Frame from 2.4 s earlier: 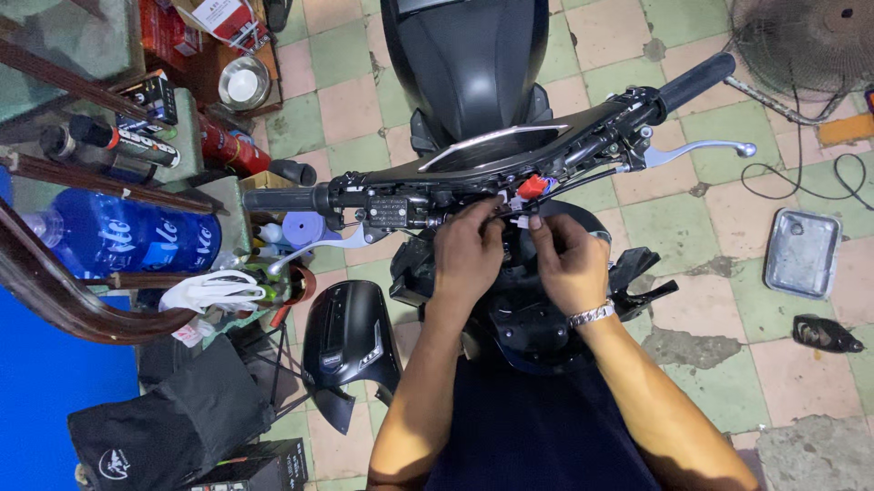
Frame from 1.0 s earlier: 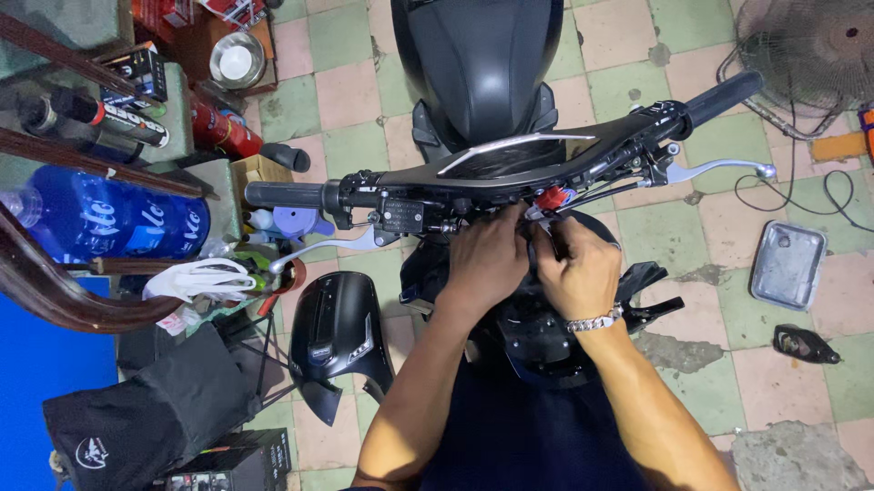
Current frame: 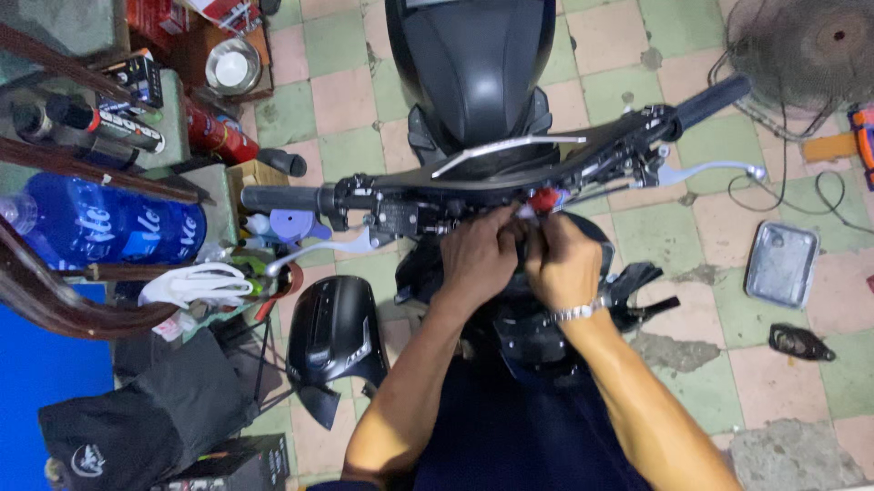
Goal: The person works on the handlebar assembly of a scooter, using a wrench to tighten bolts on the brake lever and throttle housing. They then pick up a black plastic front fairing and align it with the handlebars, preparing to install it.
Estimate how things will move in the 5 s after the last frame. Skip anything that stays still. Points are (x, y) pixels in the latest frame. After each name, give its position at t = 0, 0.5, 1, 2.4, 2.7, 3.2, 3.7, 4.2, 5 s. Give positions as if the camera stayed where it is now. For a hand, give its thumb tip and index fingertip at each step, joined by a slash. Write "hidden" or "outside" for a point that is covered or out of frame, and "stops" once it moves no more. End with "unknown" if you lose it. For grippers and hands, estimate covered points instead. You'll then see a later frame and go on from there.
black plastic front fairing: (541, 327) (541, 327) (546, 326) (573, 350) (562, 337) (575, 317) (575, 285) (569, 259) (567, 258)
scooter handlebar assembly: (500, 175) (500, 175) (500, 175) (500, 175) (525, 178) (524, 168) (528, 153) (532, 140) (540, 144)
left hand: (508, 229)/(516, 205) (487, 320)/(491, 292) (409, 297)/(405, 271) (427, 254)/(453, 236) (430, 242)/(455, 230) (363, 277)/(390, 257) (365, 257)/(387, 236) (367, 235)/(389, 215) (361, 205)/(389, 191)
right hand: (532, 229)/(539, 230) (657, 304)/(682, 292) (663, 311)/(612, 295) (690, 261)/(636, 248) (675, 257)/(624, 240) (695, 242)/(666, 230) (683, 208)/(657, 208) (678, 190)/(649, 193) (679, 209)/(646, 212)

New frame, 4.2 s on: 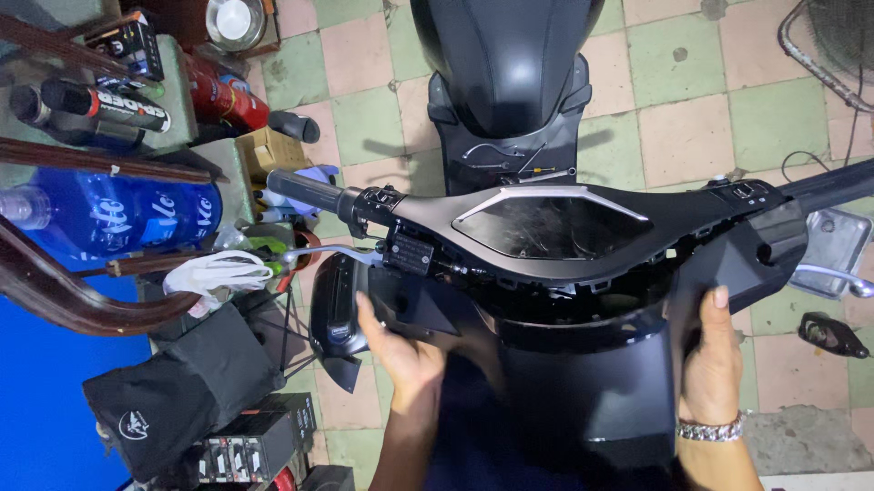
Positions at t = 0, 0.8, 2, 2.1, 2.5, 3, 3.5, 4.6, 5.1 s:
black plastic front fairing: (580, 366) (581, 363) (562, 379) (559, 377) (563, 385) (573, 381) (566, 382) (592, 365) (553, 360)
scooter handlebar assembly: (552, 232) (560, 239) (561, 232) (560, 231) (568, 232) (567, 230) (559, 237) (569, 245) (552, 222)
left hand: (358, 301)/(384, 273) (351, 272)/(383, 251) (365, 261)/(382, 252) (362, 257)/(378, 249) (355, 260)/(375, 253) (366, 288)/(406, 266) (356, 289)/(379, 263) (373, 252)/(379, 243) (341, 237)/(348, 238)
right hand: (725, 294)/(688, 277) (722, 315)/(680, 299) (701, 330)/(676, 306) (702, 328)/(676, 312) (705, 333)/(682, 314) (720, 317)/(686, 301) (702, 307)/(675, 310) (748, 303)/(703, 268) (702, 292)/(670, 263)

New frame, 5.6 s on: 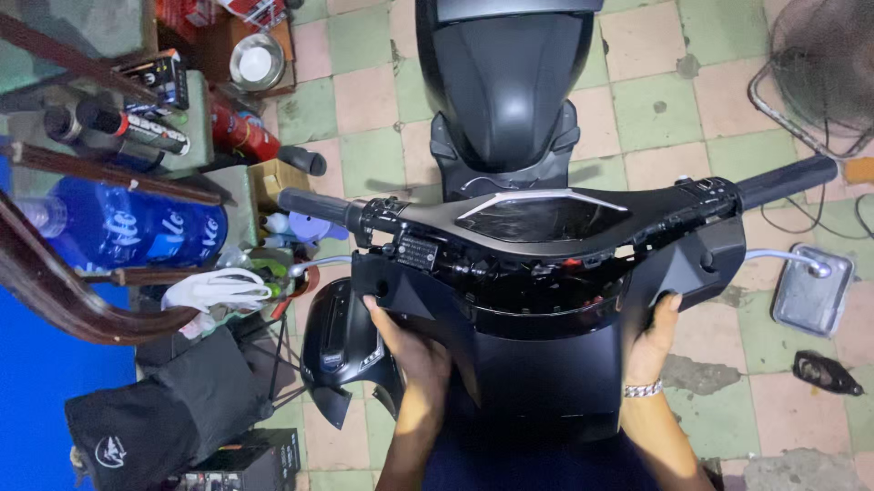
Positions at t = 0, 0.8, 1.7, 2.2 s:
black plastic front fairing: (546, 348) (568, 332) (571, 335) (574, 325)
left hand: (366, 301)/(388, 269) (372, 291)/(406, 256) (381, 299)/(419, 264) (424, 371)/(392, 304)
right hand: (677, 296)/(653, 271) (703, 285)/(672, 246) (694, 294)/(640, 262) (758, 309)/(749, 323)

